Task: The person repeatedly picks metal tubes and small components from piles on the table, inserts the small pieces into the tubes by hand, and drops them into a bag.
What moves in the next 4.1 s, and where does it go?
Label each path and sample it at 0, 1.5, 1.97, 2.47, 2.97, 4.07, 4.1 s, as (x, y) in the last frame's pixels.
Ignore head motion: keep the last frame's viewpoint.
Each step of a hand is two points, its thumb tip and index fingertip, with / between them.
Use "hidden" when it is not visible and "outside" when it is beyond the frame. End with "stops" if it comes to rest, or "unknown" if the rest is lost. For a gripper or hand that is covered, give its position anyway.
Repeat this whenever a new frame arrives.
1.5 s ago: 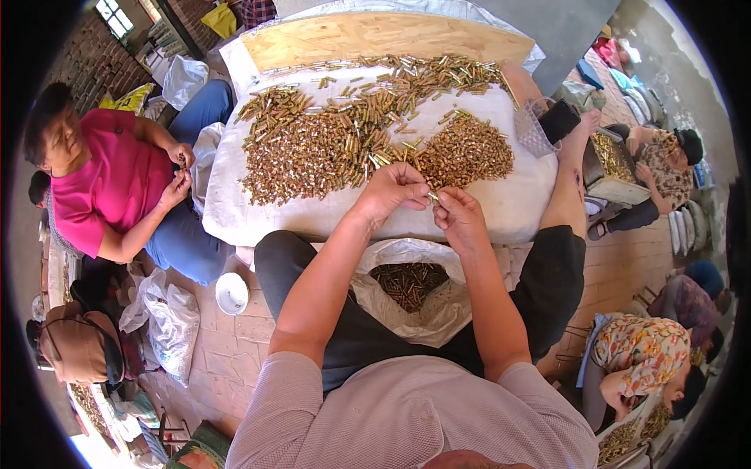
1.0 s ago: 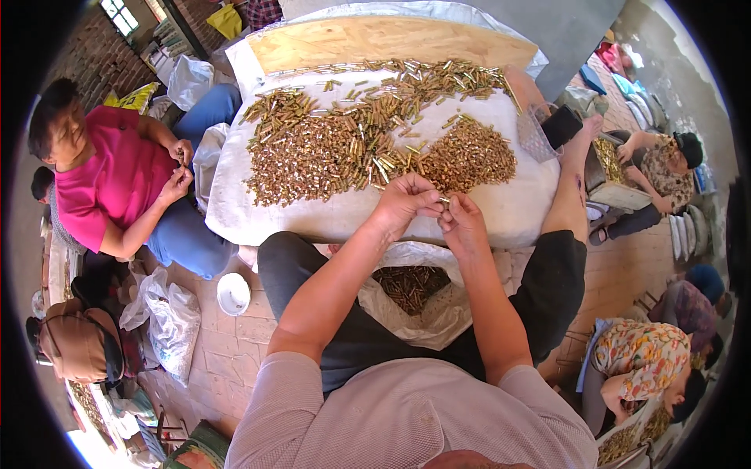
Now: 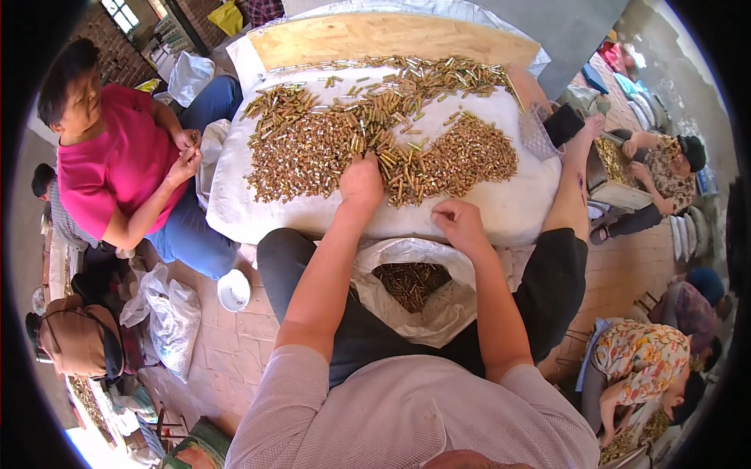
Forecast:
brass-colored metal tube: hidden (429, 194) (436, 197) (438, 198) (440, 202) stops
left hand: (375, 174)/(369, 164) (424, 183)/(421, 183) (428, 185)/(426, 185) (429, 186)/(428, 187) (434, 189)/(432, 191) (440, 192)/(436, 192) (440, 192)/(436, 192)
right hand: (430, 221)/(431, 216) (441, 196)/(440, 193) (446, 197)/(445, 195) (448, 196)/(448, 198) (449, 201)/(453, 206) (454, 207)/(452, 206) (453, 208)/(452, 207)

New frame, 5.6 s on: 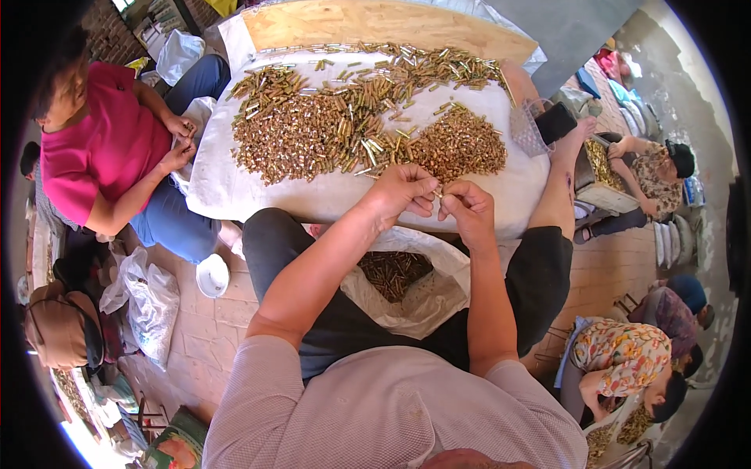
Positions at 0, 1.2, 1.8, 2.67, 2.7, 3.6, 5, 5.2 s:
left hand: (435, 180)/(434, 186) (434, 174)/(435, 182) (438, 177)/(437, 185) (439, 173)/(440, 178) (439, 173)/(440, 178) (422, 171)/(420, 172) (399, 166)/(398, 158) (405, 167)/(405, 160)
right hand: (446, 197)/(445, 194) (450, 188)/(446, 185) (453, 189)/(450, 187) (461, 184)/(451, 180) (462, 183)/(451, 179) (440, 191)/(438, 183) (440, 188)/(447, 187) (432, 185)/(430, 183)

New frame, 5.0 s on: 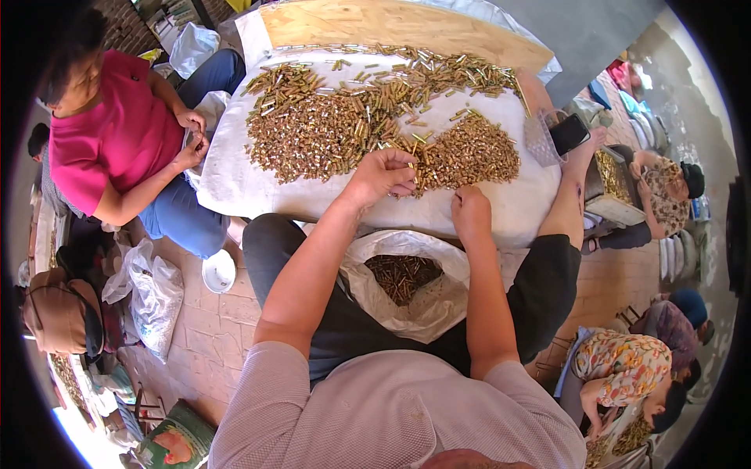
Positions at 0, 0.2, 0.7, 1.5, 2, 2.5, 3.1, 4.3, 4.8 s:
brass-colored metal tube: (411, 165) (417, 170) (433, 190) (444, 196) hidden hidden hidden hidden hidden
brass-colored metal tube: hidden hidden hidden hidden hidden hidden (433, 189) (445, 196) (421, 220)
left hand: (415, 171)/(414, 163) (421, 172)/(421, 165) (428, 181)/(427, 178) (434, 189)/(434, 188) (367, 167)/(360, 167) (367, 172)/(361, 168) (429, 194)/(431, 187) (439, 199)/(442, 194) (389, 167)/(385, 163)
right hand: (453, 195)/(460, 194) (446, 192)/(444, 189) (446, 190)/(442, 188) (450, 197)/(450, 194) (433, 219)/(434, 218) (462, 198)/(465, 196) (449, 192)/(446, 186) (452, 193)/(449, 190) (442, 209)/(443, 213)

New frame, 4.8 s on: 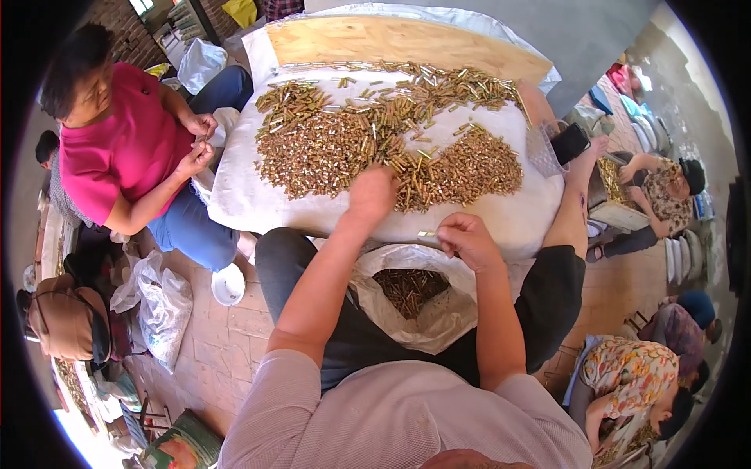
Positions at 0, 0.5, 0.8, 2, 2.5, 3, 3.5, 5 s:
brass-colored metal tube: hidden hidden hidden (441, 208) (450, 214) (454, 212) (413, 246) hidden
left hand: (394, 182)/(390, 178) (379, 186)/(373, 180) (387, 185)/(384, 178) (436, 197)/(434, 199) (443, 206)/(441, 207) (447, 208)/(445, 208) (407, 163)/(411, 150) (407, 187)/(406, 181)
right hand: (447, 222)/(448, 226) (466, 209)/(466, 206) (465, 203)/(468, 202) (451, 212)/(449, 207) (459, 211)/(456, 211) (464, 208)/(461, 212) (423, 244)/(425, 244) (459, 208)/(458, 199)

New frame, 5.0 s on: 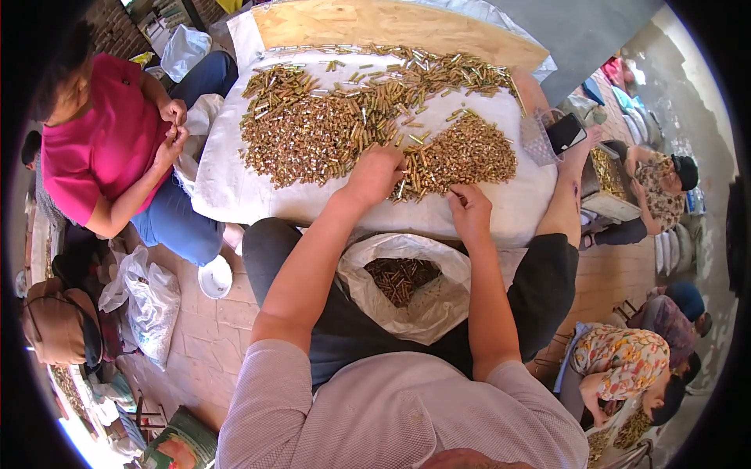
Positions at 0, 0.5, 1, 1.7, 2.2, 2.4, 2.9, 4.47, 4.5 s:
brass-colored metal tube: hidden (425, 174) (435, 187) (439, 193) (446, 198) (449, 198) (414, 243) hidden hidden
left hand: (399, 175)/(398, 169) (423, 184)/(429, 170) (430, 178)/(430, 173) (435, 184)/(432, 182) (440, 188)/(438, 187) (443, 189)/(442, 190) (401, 184)/(394, 177) (425, 193)/(427, 187) (425, 193)/(427, 187)
right hand: (452, 197)/(451, 187) (453, 194)/(451, 187) (452, 195)/(450, 187) (444, 199)/(445, 194) (454, 198)/(450, 194) (458, 198)/(453, 193) (425, 239)/(426, 238) (458, 200)/(458, 192) (457, 199)/(457, 192)

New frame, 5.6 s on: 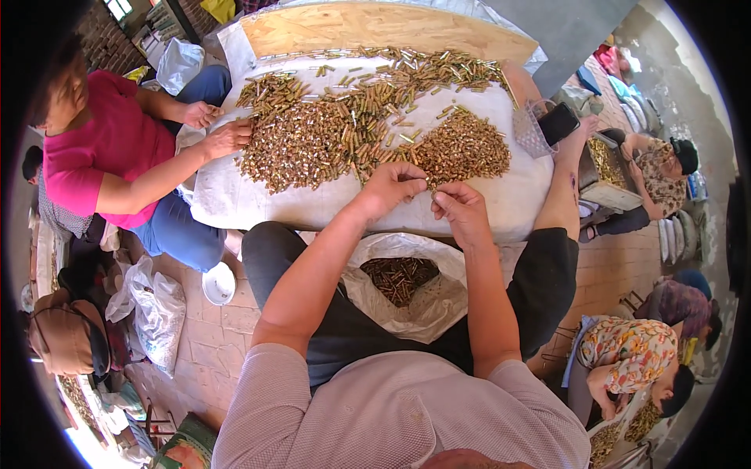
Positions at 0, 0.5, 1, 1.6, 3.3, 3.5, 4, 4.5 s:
brass-colored metal tube: (427, 183) (428, 188) (430, 189) (442, 195) hidden hidden hidden hidden

